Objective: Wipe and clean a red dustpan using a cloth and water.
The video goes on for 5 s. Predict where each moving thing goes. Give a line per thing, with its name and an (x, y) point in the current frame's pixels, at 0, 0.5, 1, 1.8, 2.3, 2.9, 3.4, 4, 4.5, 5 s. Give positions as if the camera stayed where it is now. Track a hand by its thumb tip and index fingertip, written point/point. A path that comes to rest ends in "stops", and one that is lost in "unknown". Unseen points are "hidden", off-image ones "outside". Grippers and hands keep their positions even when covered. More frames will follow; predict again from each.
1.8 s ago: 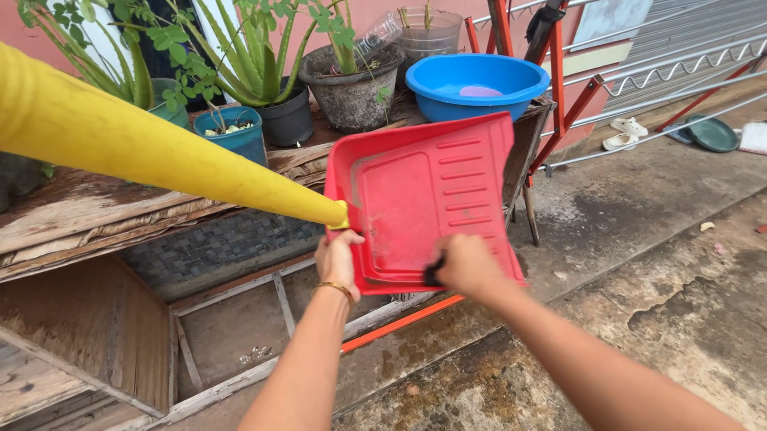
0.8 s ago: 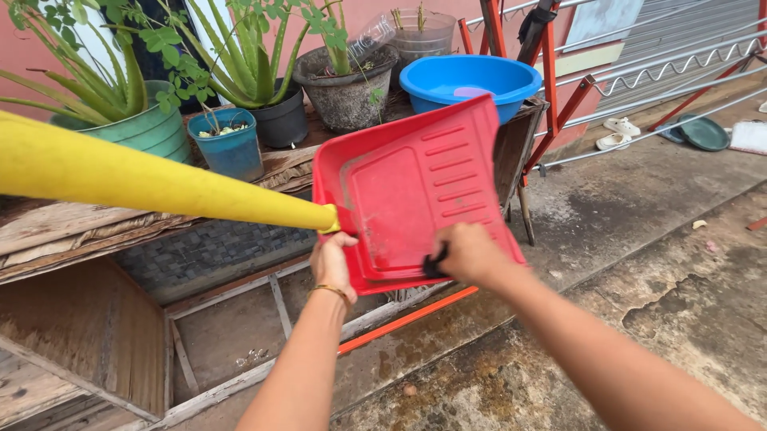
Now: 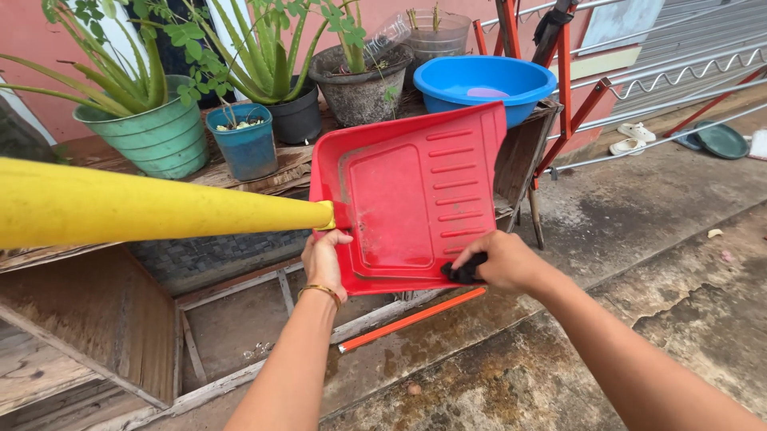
red dustpan with yellow handle: (395, 204) (402, 204) (401, 195) (407, 203) (393, 217) (450, 204) (445, 229) stops
black cloth: (464, 269) (429, 280) (388, 281) (391, 288) (479, 265) (404, 226) (408, 288) (403, 273) stops
left hand: (345, 237)/(334, 229) (353, 244)/(345, 233) (354, 242)/(349, 239) (361, 244)/(356, 242) (346, 248)/(337, 243) (390, 250)/(388, 250) (389, 254)/(389, 260) (389, 250)/(388, 254) (389, 248)/(388, 246) (390, 245)/(386, 246)
right hand: (478, 272)/(456, 266) (449, 285)/(426, 283) (402, 301)/(399, 290) (398, 310)/(391, 292) (482, 273)/(476, 264) (410, 240)/(404, 220) (428, 292)/(412, 292) (418, 288)/(406, 279) (423, 287)/(406, 280) (421, 289)/(401, 289)

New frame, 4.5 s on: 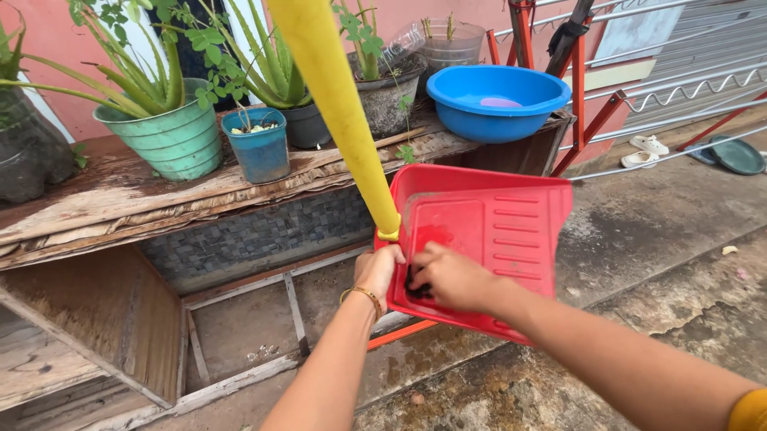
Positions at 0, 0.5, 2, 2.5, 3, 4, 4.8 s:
red dustpan with yellow handle: (453, 232) (454, 238) (434, 238) (456, 225) (472, 218) (494, 210) (497, 208)
black cloth: (415, 283) (412, 287) (443, 219) (505, 225) (541, 241) (562, 226) (532, 246)
left hand: (399, 257)/(398, 254) (401, 254)/(396, 255) (394, 244)/(386, 240) (406, 243)/(402, 238) (424, 240)/(415, 235) (450, 235)/(440, 228) (456, 233)/(441, 233)
right hand: (432, 298)/(416, 290) (430, 300)/(410, 299) (462, 235)/(438, 214) (510, 235)/(502, 217) (551, 251)/(538, 236) (566, 232)/(567, 222) (535, 269)/(532, 247)

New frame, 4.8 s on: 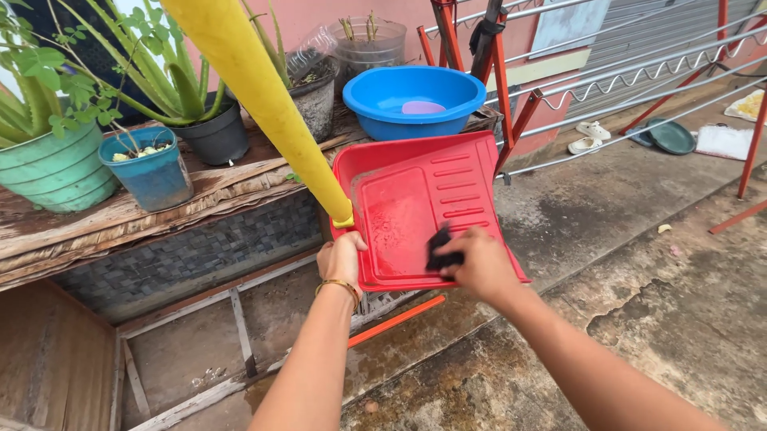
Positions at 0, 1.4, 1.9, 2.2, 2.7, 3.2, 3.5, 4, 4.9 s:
red dustpan with yellow handle: (404, 215) (394, 216) (395, 218) (404, 220) (407, 217) (401, 211) (404, 210) (418, 218) (502, 232)
black cloth: (441, 251) (493, 243) (499, 242) (505, 242) (500, 225) (531, 219) (519, 207) (527, 246) (624, 296)
left hand: (361, 245)/(351, 245) (343, 246)/(338, 241) (346, 250)/(344, 245) (351, 251)/(348, 245) (357, 251)/(353, 244) (354, 253)/(349, 246) (352, 251)/(349, 246) (367, 252)/(363, 246) (439, 253)/(439, 245)
right hand: (444, 275)/(441, 252) (481, 238)/(480, 242) (486, 227)/(488, 243) (490, 221)/(491, 232) (491, 201)/(494, 219) (540, 190)/(525, 200) (521, 171)/(512, 190) (513, 233)/(517, 244) (608, 292)/(606, 291)

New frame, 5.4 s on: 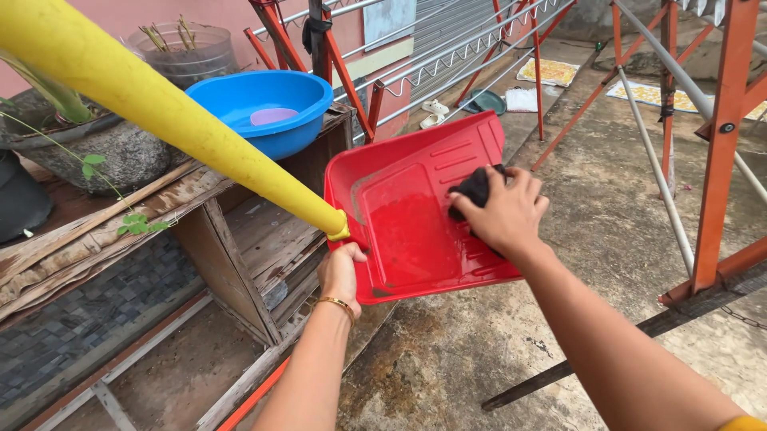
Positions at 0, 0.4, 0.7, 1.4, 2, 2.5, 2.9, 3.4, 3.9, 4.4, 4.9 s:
red dustpan with yellow handle: (410, 215) (419, 216) (432, 195) (398, 210) (386, 228) (380, 226) (378, 235) (371, 244) (370, 241) (358, 235) (361, 240)
black cloth: (473, 192) (462, 204) (413, 233) (397, 244) (405, 234) (437, 184) (395, 209) (380, 219) (389, 209) (368, 198) (384, 180)
left hand: (360, 256)/(357, 250) (370, 253)/(365, 241) (379, 245)/(372, 238) (352, 257)/(345, 250) (345, 264)/(338, 256) (331, 265)/(330, 254) (330, 268)/(328, 257) (325, 271)/(321, 259) (318, 274)/(312, 265) (313, 270)/(307, 262) (310, 275)/(304, 263)
right hand: (456, 198)/(492, 169) (467, 210)/(463, 188) (419, 243)/(417, 223) (409, 262)/(393, 247) (415, 240)/(407, 224) (448, 189)/(444, 174) (412, 215)/(392, 203) (394, 226)/(379, 213) (410, 217)/(393, 202) (385, 204)/(372, 181) (389, 183)/(393, 163)

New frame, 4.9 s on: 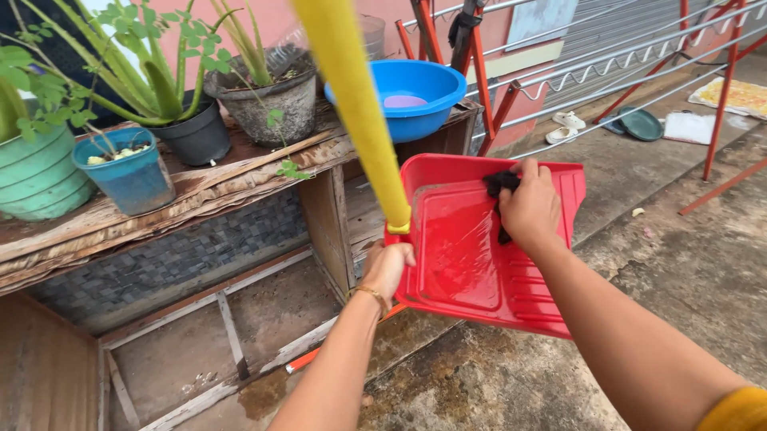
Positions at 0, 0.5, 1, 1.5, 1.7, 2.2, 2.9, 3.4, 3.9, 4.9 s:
red dustpan with yellow handle: (465, 239) (432, 242) (425, 255) (454, 223) (457, 274) (455, 270) (458, 271) (463, 279) (459, 276) (458, 230)
black cloth: (502, 187) (431, 197) (399, 200) (404, 236) (422, 237) (416, 229) (421, 224) (424, 245) (418, 246) (416, 279)
left hand: (410, 258)/(406, 247) (397, 266)/(398, 229) (388, 266)/(387, 222) (392, 268)/(393, 236) (398, 273)/(401, 252) (402, 268)/(405, 234) (403, 266)/(408, 233) (397, 273)/(402, 242) (398, 266)/(404, 247) (399, 259)/(401, 245)
right hand: (506, 191)/(516, 172) (428, 202)/(445, 185) (395, 213)/(401, 196) (408, 250)/(398, 230) (427, 245)/(422, 230) (418, 232)/(411, 217) (423, 223)/(419, 206) (424, 241)/(410, 229) (419, 244)/(410, 232) (416, 273)/(418, 264)

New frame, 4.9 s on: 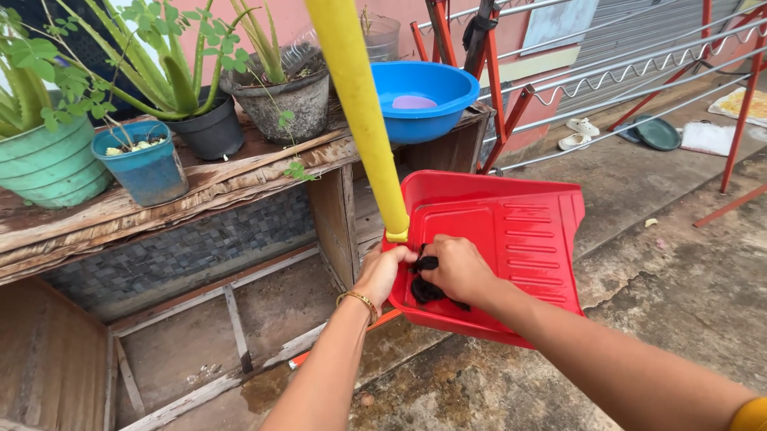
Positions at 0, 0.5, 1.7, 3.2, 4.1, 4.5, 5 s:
red dustpan with yellow handle: (470, 232) (462, 231) (469, 225) (481, 214) (484, 222) (483, 222) (459, 250)
black cloth: (425, 280) (419, 281) (424, 248) (415, 227) (416, 230) (418, 195) (416, 201)
left hand: (409, 259)/(411, 246) (413, 242)/(409, 230) (402, 246)/(399, 242) (399, 241)/(409, 240) (400, 252)/(408, 245) (404, 253)/(410, 246) (398, 245)/(403, 239)
right hand: (425, 274)/(428, 264) (409, 266)/(425, 256) (423, 269)/(416, 252) (415, 218)/(411, 204) (415, 220)/(412, 208) (418, 199)/(421, 183) (425, 205)/(415, 190)

